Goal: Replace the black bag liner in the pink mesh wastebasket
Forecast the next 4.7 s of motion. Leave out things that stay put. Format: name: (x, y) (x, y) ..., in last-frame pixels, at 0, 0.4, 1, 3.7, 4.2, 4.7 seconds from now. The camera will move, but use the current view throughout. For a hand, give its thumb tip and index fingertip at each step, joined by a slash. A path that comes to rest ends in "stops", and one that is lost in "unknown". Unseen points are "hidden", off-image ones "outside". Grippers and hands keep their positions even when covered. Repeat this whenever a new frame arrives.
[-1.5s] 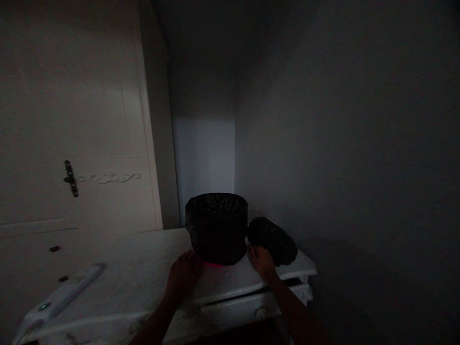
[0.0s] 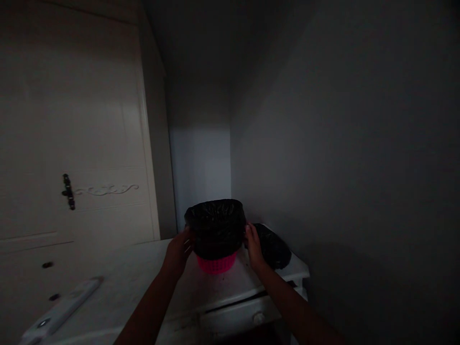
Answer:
black plastic bin bag: (216, 229) (216, 225) (217, 225) (114, 272) stops
black plastic bin bag: (273, 246) (273, 246) (273, 246) (263, 237) (258, 192) (214, 204)
left hand: (189, 230)/(191, 230) (200, 224)/(197, 223) (207, 224)/(207, 224) (169, 253)/(164, 243) (198, 237)/(198, 223) (207, 237)/(210, 234)

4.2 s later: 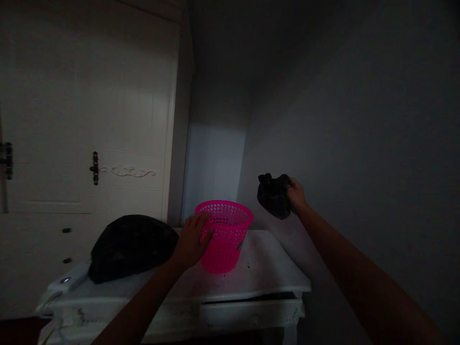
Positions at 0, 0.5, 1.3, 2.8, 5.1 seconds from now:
black plastic bin bag: (274, 196) (229, 201) (225, 217) (227, 218) (229, 226)
left hand: (211, 229)/(211, 216) (218, 230)/(221, 228) (215, 210)/(220, 207) (200, 202)/(203, 199) (201, 207)/(203, 211)
right hand: (282, 179)/(279, 178) (241, 192)/(238, 189) (229, 212)/(223, 204) (238, 203)/(235, 205) (256, 212)/(249, 213)

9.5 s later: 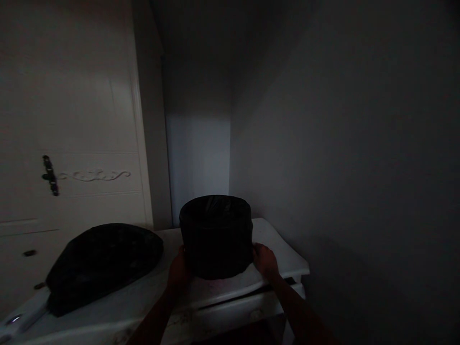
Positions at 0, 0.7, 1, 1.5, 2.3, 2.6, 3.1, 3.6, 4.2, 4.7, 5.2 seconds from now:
black plastic bin bag: (216, 238) (216, 238) (216, 238) (216, 238) (216, 238) (216, 238) (216, 238) (216, 238) (215, 238) (213, 236) (215, 224)
left hand: (191, 257)/(191, 248) (193, 258)/(192, 247) (192, 259)/(192, 248) (191, 259)/(191, 249) (192, 259)/(191, 249) (191, 258)/(191, 249) (191, 258)/(192, 249) (191, 257)/(192, 250) (190, 255)/(192, 245) (180, 251)/(185, 245) (182, 232)/(178, 219)
right hand: (254, 248)/(252, 248) (254, 248)/(252, 249) (254, 249)/(252, 248) (254, 249)/(252, 249) (254, 248)/(252, 249) (254, 249)/(252, 248) (254, 249)/(252, 249) (254, 249)/(252, 249) (254, 248)/(252, 249) (253, 243)/(249, 248) (249, 235)/(252, 216)

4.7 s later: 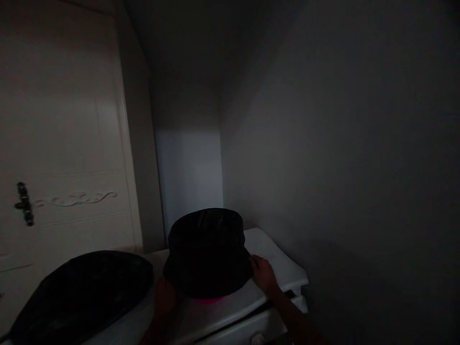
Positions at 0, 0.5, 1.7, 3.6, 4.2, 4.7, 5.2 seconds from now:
black plastic bin bag: (208, 253) (208, 241) (207, 230) (200, 213) (208, 221) (214, 230) (207, 216)
left hand: (173, 273)/(178, 266) (174, 253)/(169, 238) (189, 250)/(186, 241) (164, 225)/(171, 227) (172, 205)/(176, 200) (187, 238)/(186, 212) (149, 226)/(157, 222)
right hand: (250, 256)/(247, 261) (244, 248)/(246, 228) (235, 228)/(234, 217) (226, 168)/(216, 169) (224, 207)/(223, 190) (209, 205)/(205, 197) (253, 182)/(253, 185)

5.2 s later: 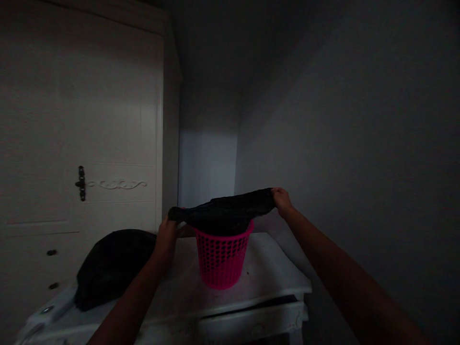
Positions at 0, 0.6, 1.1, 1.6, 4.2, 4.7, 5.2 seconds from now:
black plastic bin bag: (224, 213) (232, 215) (237, 221) (230, 220) (214, 214) (220, 225) (215, 223)
left hand: (181, 213)/(185, 212) (198, 219)/(206, 212) (213, 221)/(211, 214) (220, 215)/(213, 207) (211, 197)/(212, 204) (218, 207)/(222, 204) (212, 204)/(210, 209)
right hand: (268, 188)/(268, 191) (224, 247)/(221, 204) (198, 232)/(194, 210) (264, 203)/(260, 200) (206, 218)/(206, 201) (212, 206)/(214, 208) (218, 223)/(214, 214)

